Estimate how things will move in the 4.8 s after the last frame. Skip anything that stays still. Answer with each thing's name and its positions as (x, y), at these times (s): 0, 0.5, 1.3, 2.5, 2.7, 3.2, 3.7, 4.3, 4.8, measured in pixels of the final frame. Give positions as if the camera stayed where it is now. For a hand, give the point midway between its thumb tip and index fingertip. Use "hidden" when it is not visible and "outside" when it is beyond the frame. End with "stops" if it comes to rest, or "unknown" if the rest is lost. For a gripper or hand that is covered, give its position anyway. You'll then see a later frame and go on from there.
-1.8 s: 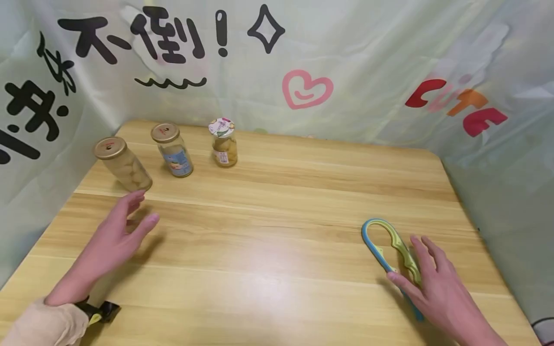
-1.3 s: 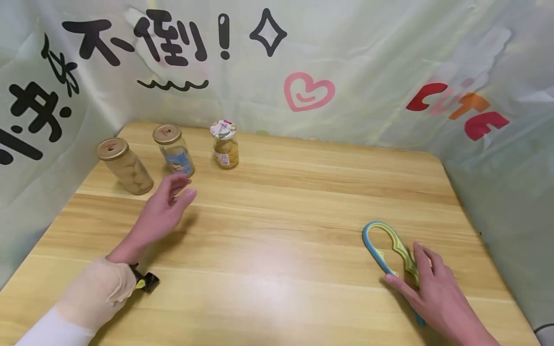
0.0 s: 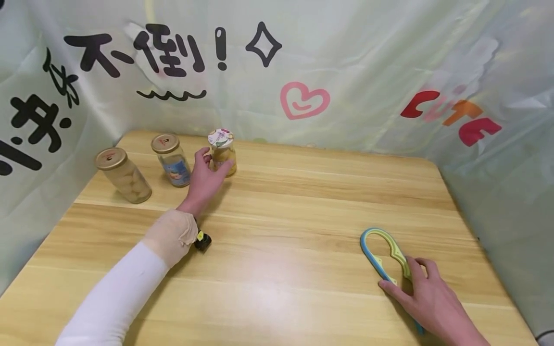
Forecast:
small glass jar of yellow fruit: (224, 159) (224, 158) (224, 155) (237, 158) (242, 159) (262, 166) (280, 173) (303, 183) (322, 194)
white patterned jar lid: (221, 137) (221, 138) (221, 138) (236, 141) (242, 144) (261, 150) (281, 157) (305, 169) (326, 179)
left hand: (222, 152) (228, 147) (232, 141) (251, 148) (258, 151) (278, 158) (296, 168) (320, 179) (341, 191)

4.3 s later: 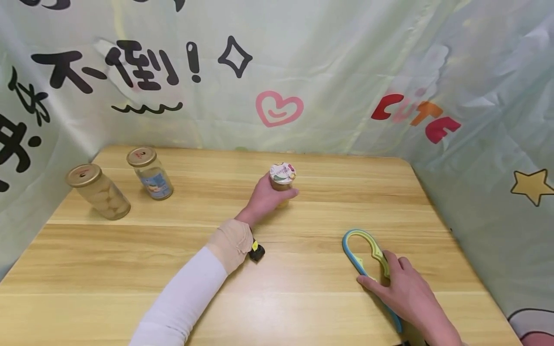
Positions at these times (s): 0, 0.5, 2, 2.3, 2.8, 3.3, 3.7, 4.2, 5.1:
small glass jar of yellow fruit: (281, 187) (300, 197) (321, 206) stops
white patterned jar lid: (282, 173) (302, 182) (324, 192) (327, 192) (327, 193) stops
blue and green jar opener: (375, 274) (375, 274) (392, 258) (405, 240) (403, 207) (389, 199) (377, 202) (366, 207) (353, 209)
left hand: (298, 182) (318, 193) (338, 200) (341, 202) (342, 201) (345, 203) (345, 205) (344, 205) (339, 202)
right hand: (378, 265) (378, 265) (395, 251) (408, 233) (400, 197) (384, 196) (371, 195) (363, 201) (348, 206)

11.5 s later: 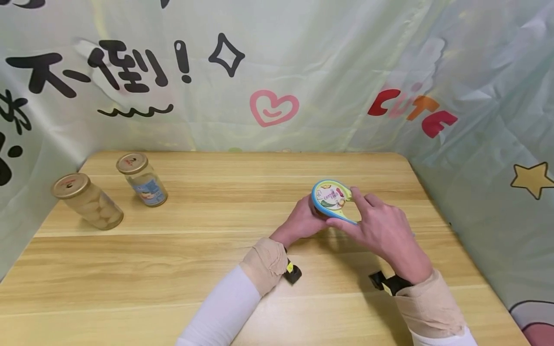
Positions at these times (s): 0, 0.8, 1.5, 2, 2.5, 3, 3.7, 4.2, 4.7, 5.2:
white patterned jar lid: (330, 197) (331, 198) (331, 200) (332, 199) (332, 200) (334, 200) (334, 198) (335, 199) (339, 215) (348, 228)
blue and green jar opener: (354, 210) (357, 211) (359, 210) (360, 209) (361, 205) (363, 203) (364, 201) (366, 201) (372, 219) (382, 234)
left hand: (338, 208) (342, 210) (344, 212) (344, 213) stops
right hand: (347, 207) (349, 208) (349, 209) (350, 209) (350, 207) (352, 205) (354, 203) (356, 205) (361, 222) (370, 235)

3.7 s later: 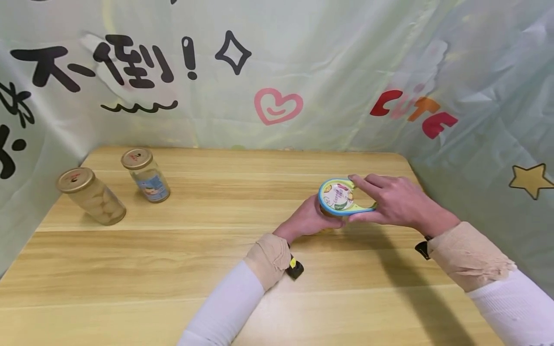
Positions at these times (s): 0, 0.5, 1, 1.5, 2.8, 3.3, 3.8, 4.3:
white patterned jar lid: (338, 196) (339, 197) (343, 213) (352, 225) (344, 266) (340, 274) (338, 266) (335, 262)
blue and green jar opener: (367, 199) (369, 199) (375, 217) (385, 231) (369, 270) (367, 274) (370, 273) (367, 269)
right hand: (358, 202) (360, 204) (364, 220) (373, 232) (362, 272) (372, 279) (367, 273) (362, 268)

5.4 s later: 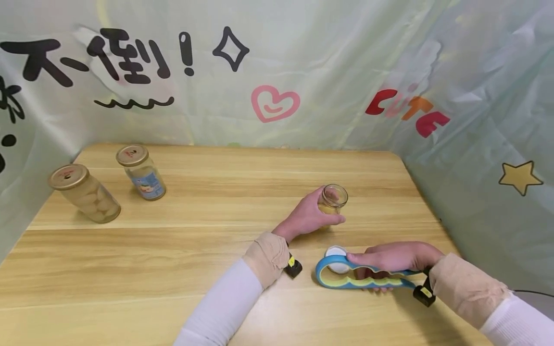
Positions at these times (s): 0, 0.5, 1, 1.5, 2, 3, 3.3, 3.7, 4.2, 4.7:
small glass jar of yellow fruit: (331, 204) (331, 205) (331, 206) (331, 207) (328, 218) stops
blue and green jar opener: (364, 274) (365, 277) (364, 268) (362, 262) (365, 237) (348, 201) (340, 194) (339, 189) (339, 187) (344, 187)
left hand: (348, 211) (349, 211) (350, 208) (348, 203) (341, 198) (277, 147) (266, 145) (243, 140) (211, 133) (180, 133)
right hand: (364, 272) (364, 278) (363, 274) (367, 270) (367, 241) (347, 204) (340, 196) (337, 196) (337, 198) (343, 198)

